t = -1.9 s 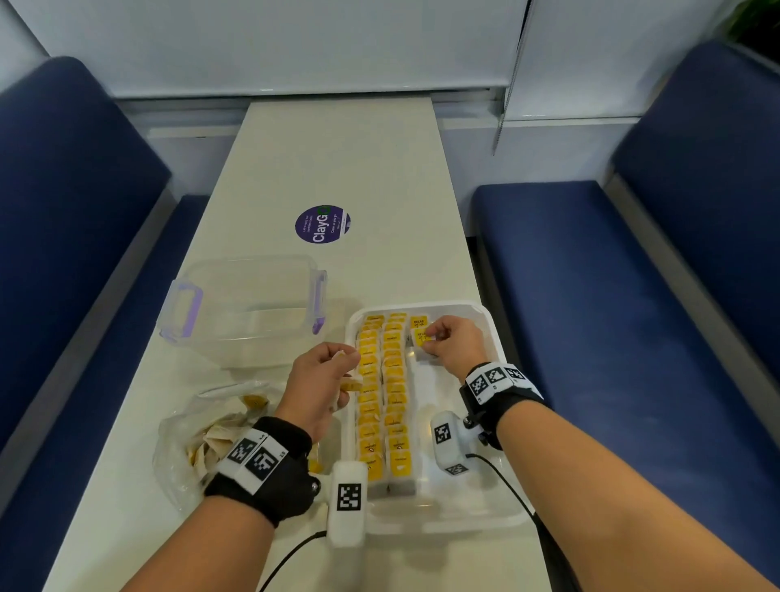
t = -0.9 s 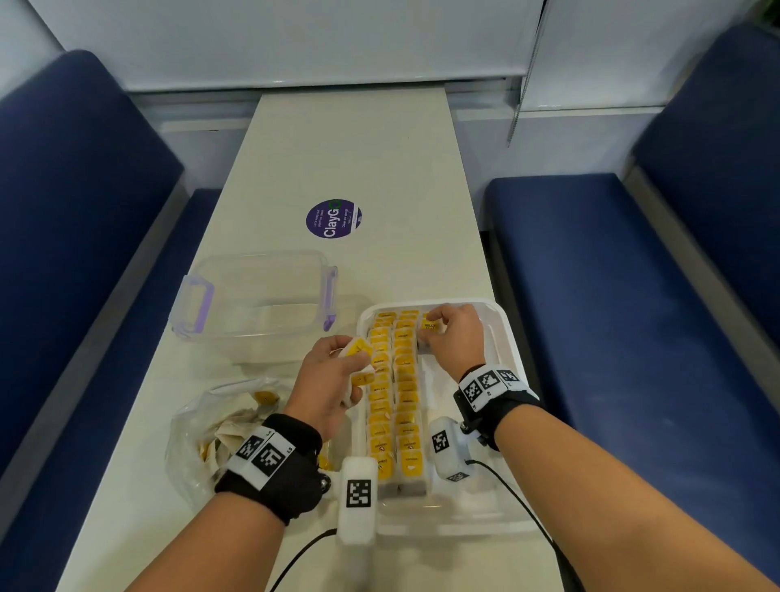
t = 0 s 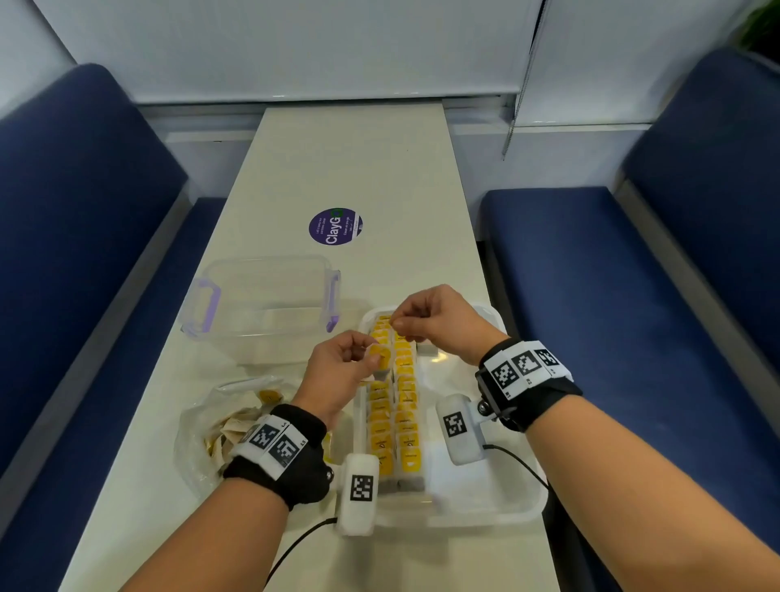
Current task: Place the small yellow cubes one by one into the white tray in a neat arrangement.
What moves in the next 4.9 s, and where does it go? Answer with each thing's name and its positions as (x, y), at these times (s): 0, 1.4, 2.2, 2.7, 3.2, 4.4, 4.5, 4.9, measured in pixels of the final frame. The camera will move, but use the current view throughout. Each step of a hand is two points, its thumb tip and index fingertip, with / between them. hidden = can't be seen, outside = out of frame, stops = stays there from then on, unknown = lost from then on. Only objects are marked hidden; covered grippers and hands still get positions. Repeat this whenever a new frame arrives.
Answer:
small yellow cube: (381, 355) (427, 340) (428, 333) hidden hidden hidden hidden hidden
small yellow cube: hidden (363, 379) (363, 371) (372, 353) (387, 368) (381, 334) (380, 334) (388, 337)
left hand: (379, 355)/(378, 348) (369, 346)/(369, 349) (359, 333)/(365, 341) (367, 318)/(368, 335) (394, 367)/(387, 365) (383, 342)/(373, 342) (382, 342)/(373, 341) (384, 339)/(379, 335)
right hand: (396, 325)/(393, 326) (432, 344)/(430, 337) (416, 342)/(423, 327) (377, 356)/(389, 355) (404, 356)/(409, 358) (391, 329)/(388, 319) (389, 335)/(385, 328) (391, 349)/(385, 328)

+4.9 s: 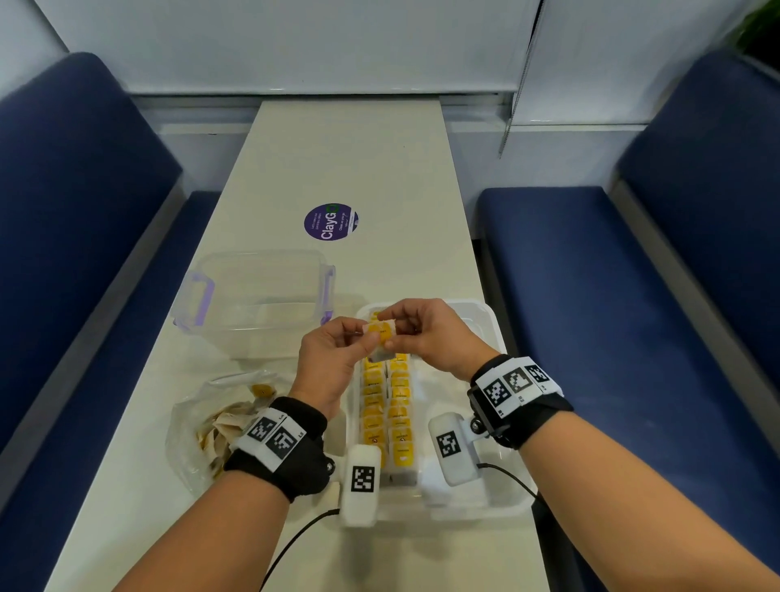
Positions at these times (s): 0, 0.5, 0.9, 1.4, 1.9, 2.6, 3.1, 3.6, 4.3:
small yellow cube: (381, 332) (403, 321) (422, 340) (420, 343) (419, 343) (408, 349) (408, 349) (408, 349) hidden
handful of yellow and white cubes: hidden hidden hidden hidden hidden (219, 438) (222, 439) (233, 365) (324, 365)
left hand: (378, 334)/(373, 330) (384, 343)/(370, 343) (376, 360)/(367, 356) (369, 360)/(361, 356) (346, 359)/(337, 355) (203, 436)/(198, 415) (183, 450)/(194, 414) (186, 361)/(194, 346) (328, 317)/(350, 334)
right hand: (385, 344)/(379, 323) (404, 324)/(416, 313) (425, 348)/(427, 341) (421, 354)/(426, 345) (421, 349)/(427, 335) (226, 477)/(227, 417) (226, 441)/(216, 426) (215, 391)/(215, 369) (330, 368)/(322, 345)

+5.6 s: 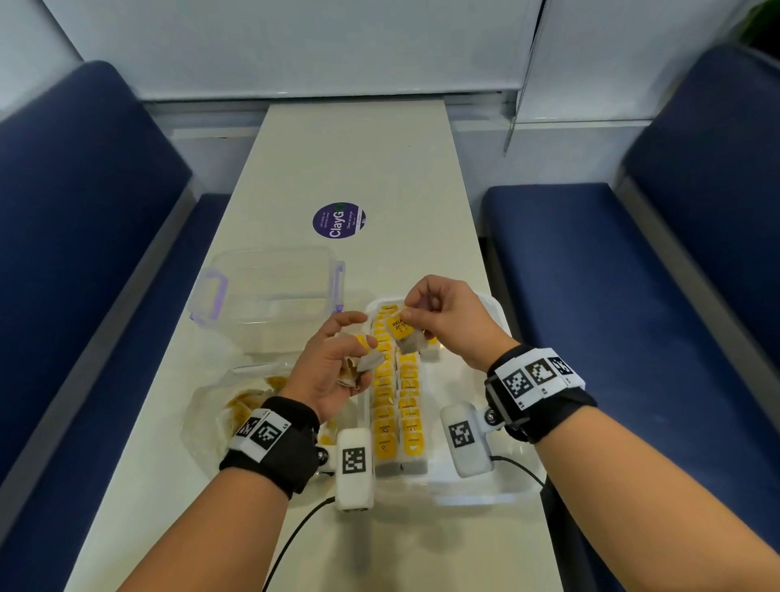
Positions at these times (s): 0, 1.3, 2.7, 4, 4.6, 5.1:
small yellow cube: (402, 330) (425, 317) hidden hidden hidden hidden
left hand: (367, 351)/(368, 320) (394, 345)/(388, 343) (376, 323)/(373, 336) (394, 340)/(393, 343) (390, 330)/(394, 343) (392, 337)/(386, 334)
right hand: (400, 313)/(407, 307) (429, 327)/(432, 319) (397, 331)/(407, 332) (391, 328)/(406, 326) (394, 345)/(403, 337) (395, 341)/(408, 325)

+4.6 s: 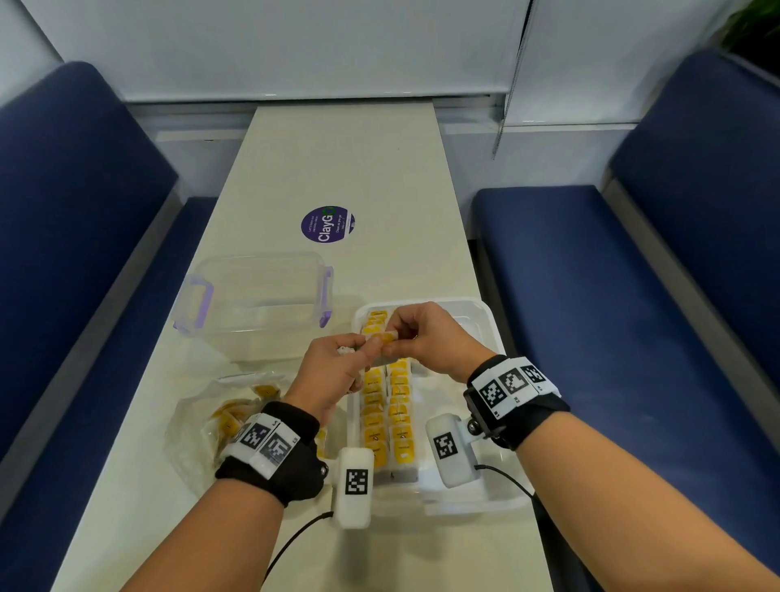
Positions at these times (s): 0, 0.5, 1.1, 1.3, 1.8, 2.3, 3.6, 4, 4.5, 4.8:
small yellow cube: (385, 341) (384, 338) (390, 343) (413, 336) (420, 358) (419, 359) hidden hidden (419, 358) (419, 358)
small yellow cube: hidden hidden hidden hidden hidden hidden hidden hidden (391, 328) (382, 343)
left hand: (379, 337)/(383, 351) (381, 344)/(375, 342) (385, 340)/(376, 343) (378, 341)/(375, 338) (375, 355)/(372, 351) (377, 355)/(374, 354) (337, 314)/(364, 331) (347, 309)/(377, 329) (373, 360)/(371, 333) (391, 351)/(386, 351)
right hand: (382, 352)/(392, 344) (384, 349)/(396, 333) (396, 346)/(402, 334) (414, 342)/(422, 332) (423, 367)/(427, 361) (414, 372)/(421, 363) (371, 351)/(366, 331) (365, 340)/(367, 343) (393, 310)/(387, 315) (384, 332)/(381, 334)

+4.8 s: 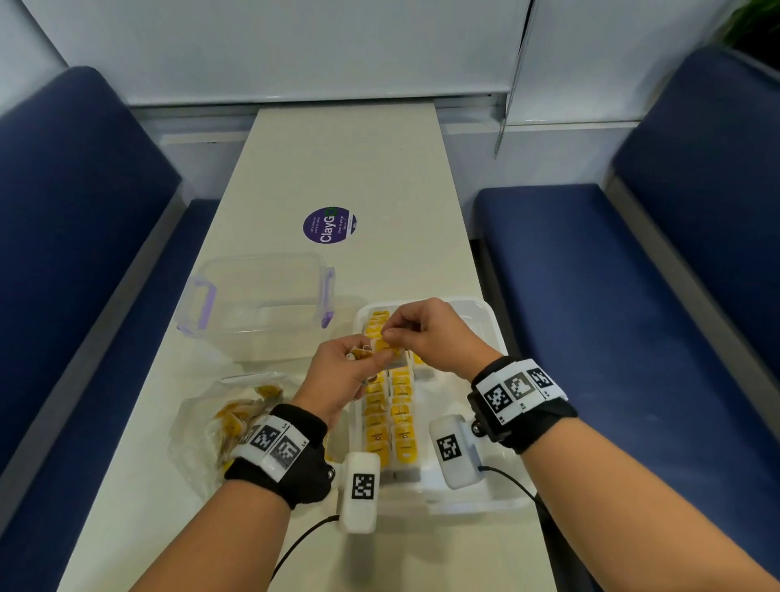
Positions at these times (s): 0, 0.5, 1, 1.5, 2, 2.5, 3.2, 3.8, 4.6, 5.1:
handful of yellow and white cubes: (362, 366) (364, 357) (357, 351) (361, 353) (354, 360) (355, 363) (356, 370) (361, 354) hidden hidden
small yellow cube: (384, 343) (393, 350) (385, 338) (391, 343) (422, 360) (423, 366) stops
small yellow cube: hidden hidden hidden hidden hidden hidden (362, 346) (375, 332) (389, 335) (398, 342)
left hand: (393, 351)/(388, 351) (393, 361)/(387, 355) (384, 342)/(382, 354) (392, 341)/(384, 362) (381, 348)/(374, 357) (380, 346)/(371, 356) (357, 327)/(367, 339) (392, 357)/(388, 347) (387, 343)/(380, 357) (395, 354)/(385, 367)
right hand: (386, 332)/(383, 334) (392, 338)/(396, 347) (394, 327)/(397, 325) (397, 349)/(397, 341) (425, 374)/(423, 365) (418, 387)/(422, 373) (364, 367)/(370, 357) (370, 331)/(386, 324) (390, 342)/(394, 317) (395, 343)/(407, 333)

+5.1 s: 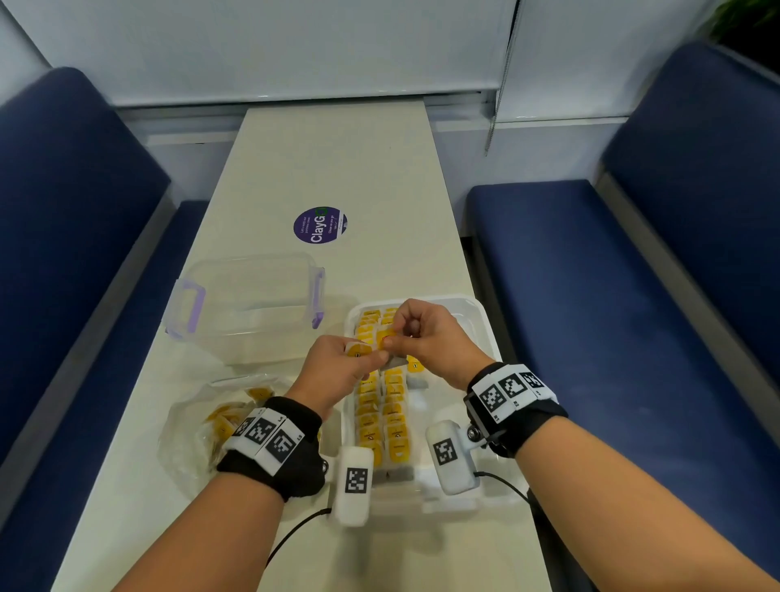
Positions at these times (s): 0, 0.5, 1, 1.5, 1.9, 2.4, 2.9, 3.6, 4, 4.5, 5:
small yellow cube: (388, 342) (416, 369) stops
small yellow cube: (358, 350) (351, 353) (346, 353) (351, 341) (349, 347) (342, 352) (346, 343) (374, 334) (378, 340) (388, 336) (380, 339)
left hand: (386, 353)/(376, 367) (376, 353)/(373, 358) (369, 353)/(366, 353) (356, 351)/(355, 351) (357, 352)/(353, 354) (350, 357)/(348, 360) (351, 343)/(352, 349) (369, 337)/(366, 341) (375, 340)/(370, 344) (381, 349)/(363, 317) (377, 342)/(377, 345)
right hand: (386, 342)/(397, 332) (415, 373)/(418, 364) (415, 386)/(421, 374) (410, 382)/(419, 372) (417, 371)/(422, 361) (429, 355)/(428, 363) (347, 341)/(357, 349) (374, 342)/(383, 318) (377, 349)/(382, 318) (388, 338)/(389, 314) (381, 341)/(390, 320)

